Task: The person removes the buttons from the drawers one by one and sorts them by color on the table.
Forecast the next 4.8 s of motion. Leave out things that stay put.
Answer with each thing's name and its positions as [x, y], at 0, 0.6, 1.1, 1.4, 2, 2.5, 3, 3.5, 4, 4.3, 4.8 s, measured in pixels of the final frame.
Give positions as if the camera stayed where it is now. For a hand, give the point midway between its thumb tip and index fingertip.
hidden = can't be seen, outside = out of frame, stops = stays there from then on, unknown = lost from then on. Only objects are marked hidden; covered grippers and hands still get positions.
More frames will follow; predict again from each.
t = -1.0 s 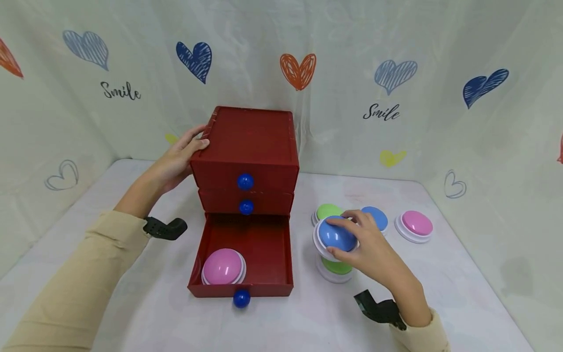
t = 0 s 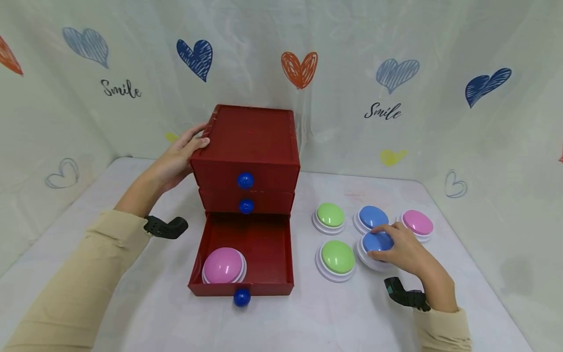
blue button with white base: [377, 248] [381, 256] [382, 258] stops
right hand: [368, 247] [373, 256] [374, 258] [373, 255] [356, 240] [322, 243] [271, 257] [237, 266] [224, 266] [220, 267] [219, 267]

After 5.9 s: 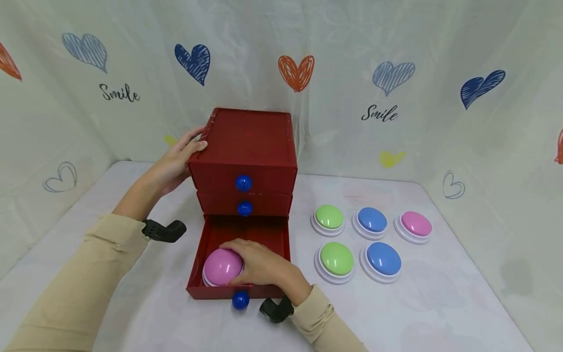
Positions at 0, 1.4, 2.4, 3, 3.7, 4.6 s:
pink button with white base: [223, 268] [266, 243] [361, 222] [380, 226] [405, 238] hidden
right hand: [218, 269] [261, 243] [362, 219] [384, 224] [408, 236] unknown

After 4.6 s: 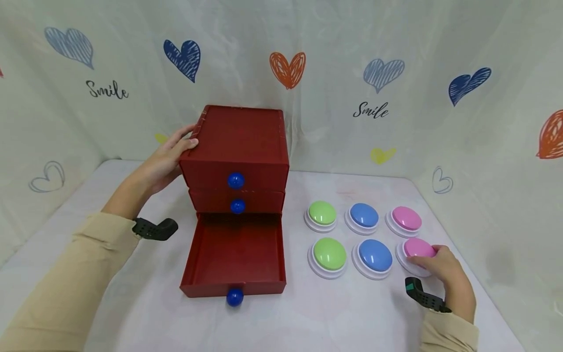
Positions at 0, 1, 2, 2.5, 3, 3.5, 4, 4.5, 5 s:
red drawer with blue knob: [236, 256] [236, 256] [236, 256] [236, 256] [236, 256] [235, 256] [235, 251] [235, 242] [235, 241]

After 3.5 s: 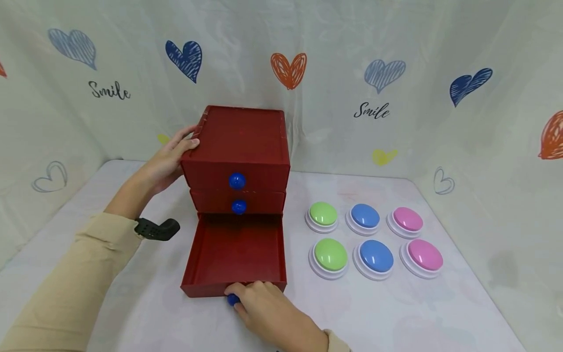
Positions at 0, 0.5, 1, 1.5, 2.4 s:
red drawer with blue knob: [236, 256] [236, 251] [236, 242] [235, 241] hidden
right hand: [225, 305] [226, 294] [227, 276] [226, 275] unknown

